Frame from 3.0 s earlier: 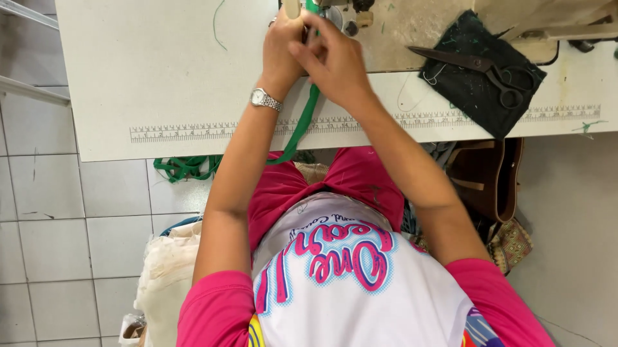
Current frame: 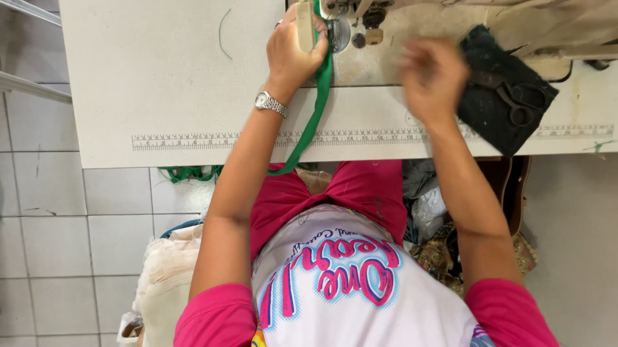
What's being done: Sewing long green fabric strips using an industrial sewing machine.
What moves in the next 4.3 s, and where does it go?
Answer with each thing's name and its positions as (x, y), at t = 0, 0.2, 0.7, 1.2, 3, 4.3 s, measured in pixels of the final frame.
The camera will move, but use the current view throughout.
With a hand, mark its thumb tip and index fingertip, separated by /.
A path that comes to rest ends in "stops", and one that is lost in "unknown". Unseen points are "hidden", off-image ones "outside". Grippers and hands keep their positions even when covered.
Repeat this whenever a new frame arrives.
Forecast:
left hand: (323, 32)/(321, 33) (324, 31)/(321, 31) (323, 32)/(321, 31) (324, 33)/(318, 26) (343, 69)/(332, 71) (318, 55)/(324, 40)
right hand: (425, 49)/(423, 45) (356, 24)/(340, 21) (348, 29)/(342, 27) (350, 31)/(340, 27) (358, 62)/(353, 66) (327, 104)/(323, 86)

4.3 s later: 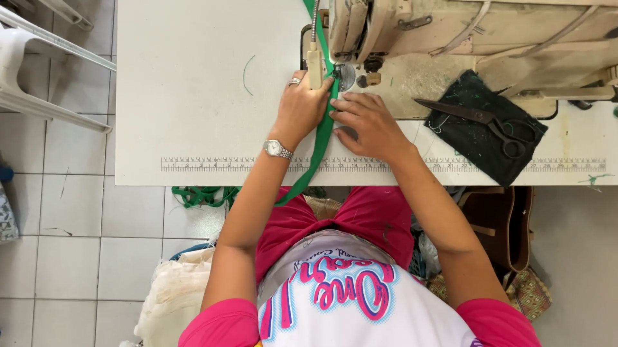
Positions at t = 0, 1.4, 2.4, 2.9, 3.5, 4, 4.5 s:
long green fabric strip: (323, 133) (332, 109) (326, 150) (318, 155) (346, 221) (332, 215) (335, 197)
left hand: (326, 92)/(332, 79) (344, 144)/(320, 139) (211, 199)/(201, 186) unknown
right hand: (333, 132)/(330, 117) (352, 103)/(339, 92) (314, 147)/(331, 146) (316, 150)/(314, 136) (341, 207)/(332, 199) (336, 200)/(322, 194) (334, 179)/(323, 165)

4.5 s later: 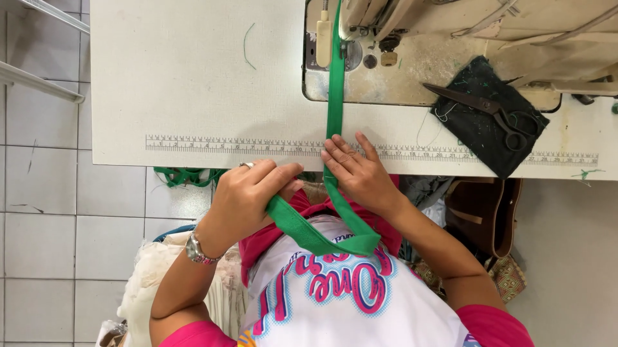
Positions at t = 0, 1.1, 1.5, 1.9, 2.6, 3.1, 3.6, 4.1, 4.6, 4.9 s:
long green fabric strip: (332, 188) (330, 166) (331, 160) (330, 149) (323, 145) (312, 155) (284, 166) (327, 201) (325, 208) (329, 198)
left hand: (297, 183)/(301, 171) (260, 179)/(269, 165) (292, 182)/(292, 185) (308, 186)/(309, 187) (296, 181)/(300, 183) (225, 228)/(218, 225) outside outside/(249, 324) (304, 301)/(293, 287) (311, 274)/(298, 278)
right hand: (330, 168)/(319, 153) (321, 167)/(315, 140) (326, 166)/(326, 139) (327, 165)/(327, 136) (347, 106)/(328, 89) (344, 96)/(333, 75) (314, 123)/(308, 117) (319, 233)/(313, 221) (320, 199)/(316, 188) (328, 179)/(320, 166)

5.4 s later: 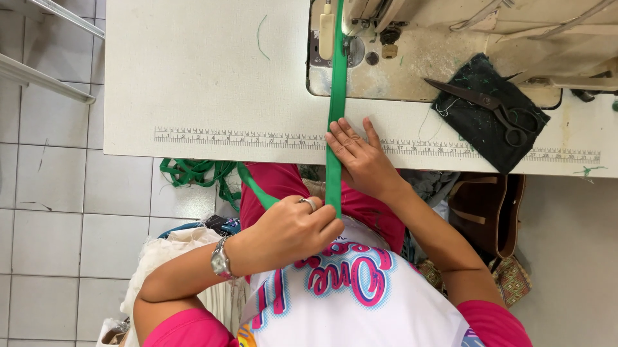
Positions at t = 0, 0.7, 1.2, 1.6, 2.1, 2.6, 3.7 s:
long green fabric strip: (333, 173) (332, 140) (338, 114) (333, 122) (324, 107) (326, 104) (335, 106)
left hand: (334, 219)/(325, 228) (330, 167)/(332, 164) (335, 136)/(332, 133) (338, 109)/(336, 97) (339, 67)/(333, 56) (337, 75)/(338, 66) (346, 54)/(330, 52)
right hand: (340, 157)/(324, 135) (335, 171)/(331, 155) (343, 142)/(339, 122) (345, 109)/(341, 89) (358, 99)/(354, 83) (347, 106)/(335, 89) (364, 87)/(348, 64)

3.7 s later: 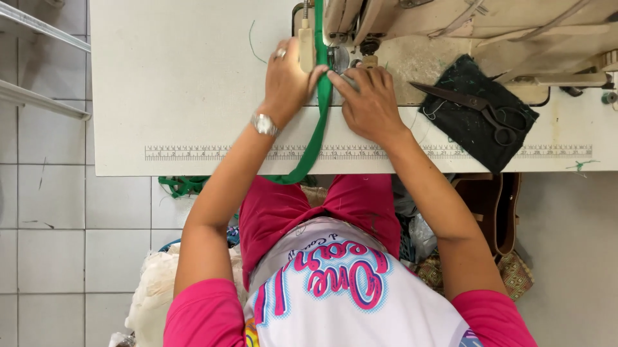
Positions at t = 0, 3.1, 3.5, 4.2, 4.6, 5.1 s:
long green fabric strip: (322, 118) (329, 188) (325, 194) (325, 179) (327, 167) (328, 150)
right hand: (349, 97)/(331, 76) (323, 160)/(314, 140) (327, 158)/(316, 137) (332, 165)/(320, 142) (334, 158)/(323, 130) (339, 112)/(325, 90)

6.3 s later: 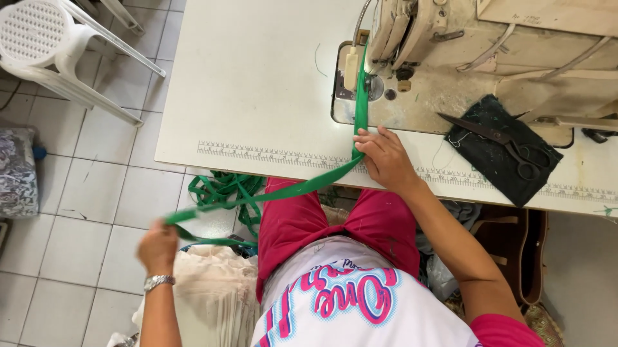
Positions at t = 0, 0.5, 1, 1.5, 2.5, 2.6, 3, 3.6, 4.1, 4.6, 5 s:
long green fabric strip: (354, 160) (338, 183) (355, 196) (350, 203) (356, 172) (355, 168) (356, 169) (358, 160) (351, 134) (358, 101) (365, 110)
right hand: (358, 151)/(356, 147) (333, 179)/(331, 164) (353, 236)/(342, 228) (346, 208)/(343, 198) (362, 149)/(355, 126) (363, 149)/(355, 126) (366, 169)/(352, 149) (369, 159)/(354, 144) (370, 143)/(355, 123) (366, 125)/(361, 101) (378, 121)/(364, 109)

